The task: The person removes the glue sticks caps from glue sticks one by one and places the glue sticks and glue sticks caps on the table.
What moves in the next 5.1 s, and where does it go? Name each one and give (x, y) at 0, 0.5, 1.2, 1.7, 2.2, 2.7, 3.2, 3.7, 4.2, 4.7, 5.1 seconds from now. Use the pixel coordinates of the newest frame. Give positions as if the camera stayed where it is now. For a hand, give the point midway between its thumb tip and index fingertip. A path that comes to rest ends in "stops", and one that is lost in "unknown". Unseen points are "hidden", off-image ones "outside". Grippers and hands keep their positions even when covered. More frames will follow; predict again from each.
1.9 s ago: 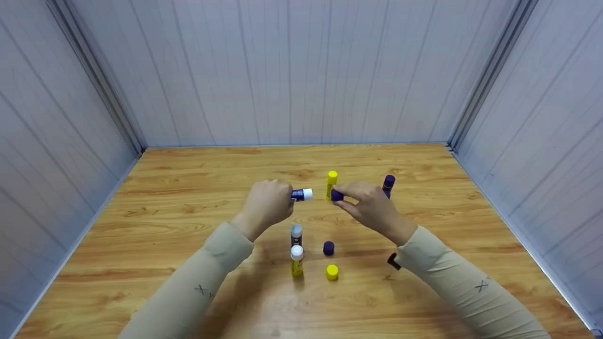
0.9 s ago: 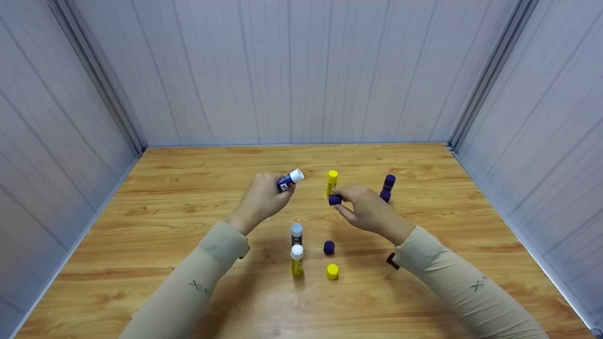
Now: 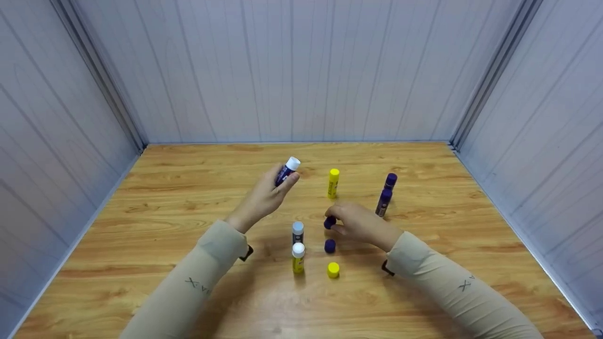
purple glue stick: (285, 173) (286, 173) (288, 175) (293, 182) (293, 197) (294, 212) (297, 218) stops
left hand: (292, 177) (291, 176) (292, 175) (296, 183) (296, 199) (295, 215) (296, 221) (296, 224) stops
right hand: (326, 222) (324, 229) (323, 231) (323, 232) (324, 232) (323, 232) (324, 233) (323, 233) (323, 231) (325, 226) (340, 204)

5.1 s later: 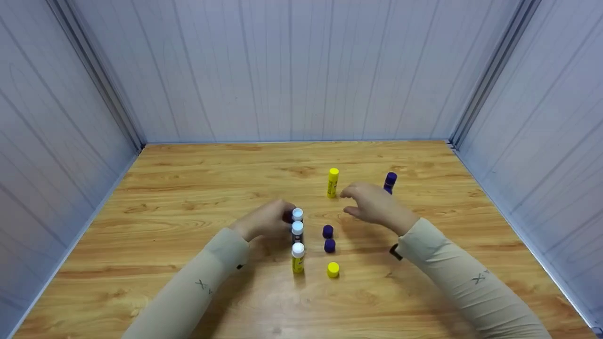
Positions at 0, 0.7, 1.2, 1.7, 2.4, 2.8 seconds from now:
purple glue stick: (383, 203) (383, 203) (382, 205) (383, 206) (377, 196) (371, 177)
purple glue stick cap: hidden hidden (384, 195) (386, 197) (383, 189) (381, 176)
left hand: (295, 226) (295, 225) (295, 226) (294, 227) (289, 221) (283, 193)
right hand: (339, 204) (368, 191) (376, 198) (379, 203) (376, 195) (370, 176)

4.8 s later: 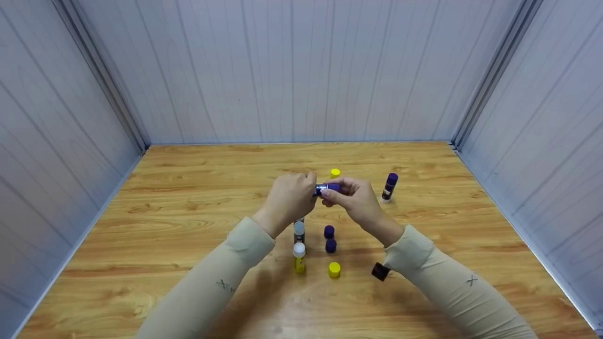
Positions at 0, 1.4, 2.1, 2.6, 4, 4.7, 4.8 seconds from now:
purple glue stick: (319, 190) (315, 195) (313, 197) (314, 198) (292, 186) (291, 178) (292, 177)
purple glue stick cap: (334, 188) (328, 195) (327, 198) (327, 198) (334, 193) (329, 206) (329, 208)
left hand: (308, 188) (300, 193) (300, 197) (300, 198) (287, 192) (298, 181) (299, 180)
right hand: (319, 187) (322, 195) (321, 197) (322, 198) (331, 193) (326, 206) (326, 208)

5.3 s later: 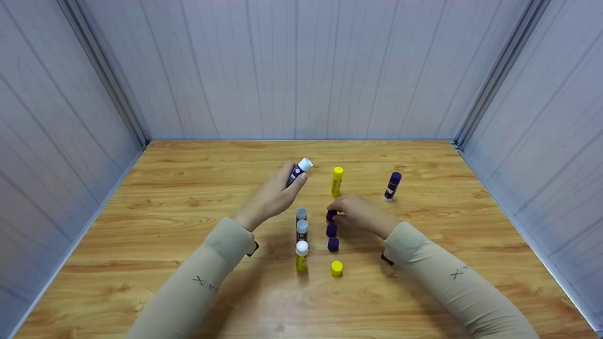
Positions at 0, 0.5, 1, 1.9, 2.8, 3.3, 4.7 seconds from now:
purple glue stick: (296, 173) (298, 172) (298, 172) (296, 184) (299, 204) stops
left hand: (303, 173) (303, 172) (302, 172) (299, 184) (299, 207) stops
right hand: (328, 216) (328, 218) (328, 219) (328, 220) (327, 220) (326, 219) (330, 173)

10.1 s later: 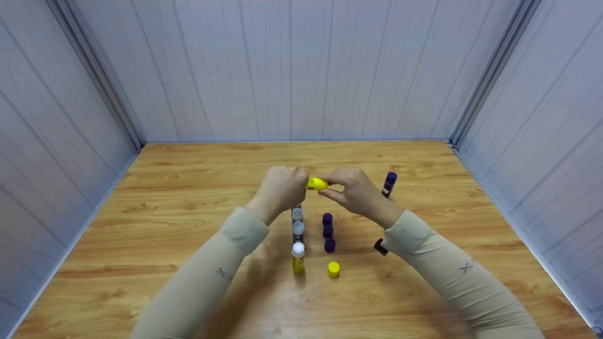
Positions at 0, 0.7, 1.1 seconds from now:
yellow glue stick: (311, 184) (312, 186) (297, 180)
yellow glue stick cap: (322, 184) (324, 186) (338, 181)
left hand: (297, 180) (297, 185) (283, 182)
right hand: (314, 184) (317, 186) (330, 181)

